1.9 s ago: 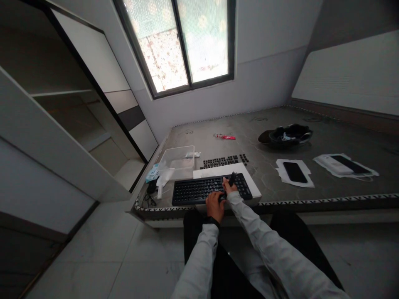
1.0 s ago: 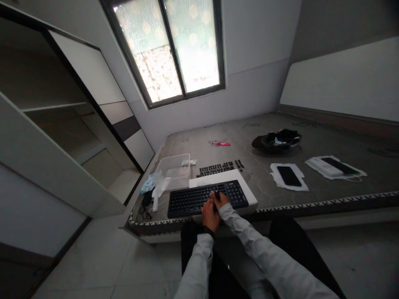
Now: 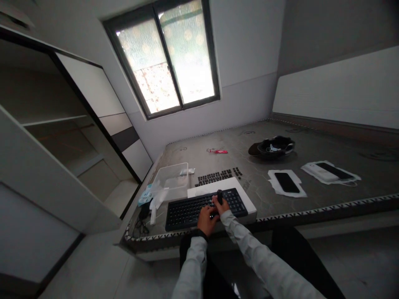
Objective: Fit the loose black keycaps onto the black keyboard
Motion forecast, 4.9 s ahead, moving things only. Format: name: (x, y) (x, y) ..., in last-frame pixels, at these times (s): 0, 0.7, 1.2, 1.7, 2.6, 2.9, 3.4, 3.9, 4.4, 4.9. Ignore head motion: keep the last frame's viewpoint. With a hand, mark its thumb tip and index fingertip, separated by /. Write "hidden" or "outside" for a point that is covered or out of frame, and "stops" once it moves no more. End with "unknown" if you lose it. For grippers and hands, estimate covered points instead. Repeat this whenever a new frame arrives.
black keycap puller tool: (220, 198) (219, 199) (217, 195) (221, 197) (221, 203) (219, 208) (218, 215) (226, 200) (223, 199) (223, 200)
right hand: (213, 196)/(213, 202) (212, 198)/(212, 204) (210, 194)/(212, 201) (214, 196)/(215, 202) (212, 201)/(215, 209) (209, 208)/(216, 215) (208, 214)/(214, 220) (217, 197)/(219, 205) stops

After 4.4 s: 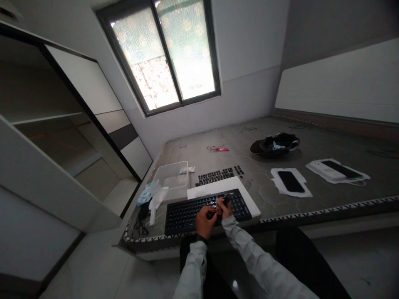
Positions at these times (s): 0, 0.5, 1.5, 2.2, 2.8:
black keycap puller tool: (226, 201) (225, 202) (212, 201) (232, 185) (252, 174)
small black keycap: hidden hidden (206, 209) (224, 187) (245, 179)
left hand: (216, 214)/(216, 213) (216, 216)/(217, 211) (207, 208)/(209, 207) (216, 213)/(217, 208) (213, 216)/(217, 210)
right hand: (217, 199)/(220, 208) (217, 200)/(219, 208) (209, 206)/(210, 206) (227, 188)/(225, 187) (246, 179)/(247, 179)

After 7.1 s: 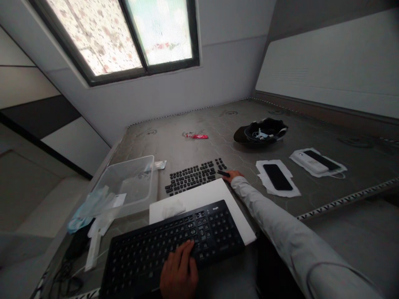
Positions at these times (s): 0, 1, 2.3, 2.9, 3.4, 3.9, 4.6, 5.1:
black keycap puller tool: (224, 174) (223, 174) (223, 174) (223, 174) (223, 175) (225, 174) (254, 181) (228, 236)
left hand: (186, 254)/(192, 243) (186, 254)/(192, 243) (185, 253)/(192, 242) (185, 253)/(192, 242) (186, 253)/(193, 242) (186, 254)/(193, 243) (190, 260)/(195, 248) (196, 272)/(197, 257)
right hand: (223, 179)/(224, 176) (223, 178)/(224, 176) (224, 178)/(223, 176) (223, 180)/(223, 175) (224, 180)/(223, 175) (224, 177)/(223, 173) (241, 178)/(240, 183) (215, 236)/(216, 240)

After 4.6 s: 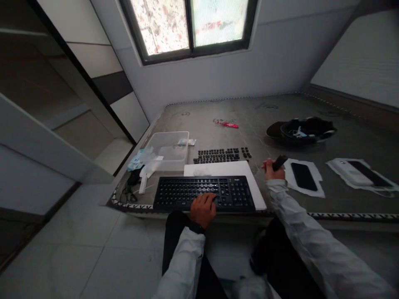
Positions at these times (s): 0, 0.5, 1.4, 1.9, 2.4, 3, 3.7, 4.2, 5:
black keycap puller tool: (278, 164) (248, 187) (237, 187) (239, 187) (236, 182) (242, 188) (235, 183) (242, 187) (255, 193)
left hand: (211, 201)/(216, 196) (215, 208)/(217, 200) (221, 210)/(222, 201) (222, 209)/(222, 201) (222, 208)/(222, 201) (222, 207)/(222, 202) (221, 207)/(222, 202) (220, 204)/(223, 202) (224, 202)/(224, 198)
right hand: (267, 158)/(263, 164) (238, 183)/(236, 189) (228, 186)/(230, 191) (229, 186)/(232, 195) (227, 182)/(232, 191) (231, 186)/(235, 194) (225, 183)/(228, 190) unknown

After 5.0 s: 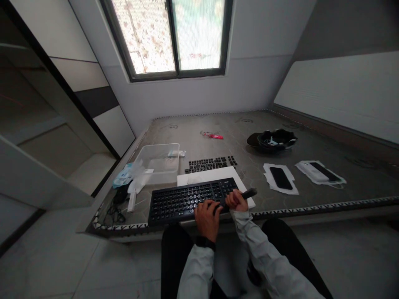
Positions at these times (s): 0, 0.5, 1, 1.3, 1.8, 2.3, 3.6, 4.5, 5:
black keycap puller tool: (246, 195) (238, 188) (234, 188) (231, 187) (232, 193) (232, 198) (235, 194) (240, 191) (223, 198)
left hand: (220, 208)/(219, 204) (220, 210)/(219, 204) (220, 210)/(219, 204) (220, 210)/(218, 204) (215, 210)/(218, 205) (218, 210)/(218, 206) (215, 206)/(217, 202) (213, 206)/(214, 201) (210, 206)/(210, 201)
right hand: (234, 191)/(236, 203) (228, 184)/(230, 197) (225, 185)/(228, 197) (222, 184)/(225, 196) unknown

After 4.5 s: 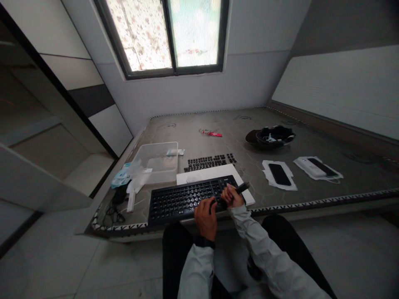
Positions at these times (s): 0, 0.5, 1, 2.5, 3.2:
black keycap puller tool: (240, 189) (223, 195) (233, 187) (238, 161) hidden
small black keycap: hidden (213, 198) (225, 183) (235, 158) (237, 160)
right hand: (228, 185)/(231, 197) (214, 197)/(215, 197) (223, 191)/(224, 189) (235, 167)/(237, 166) unknown

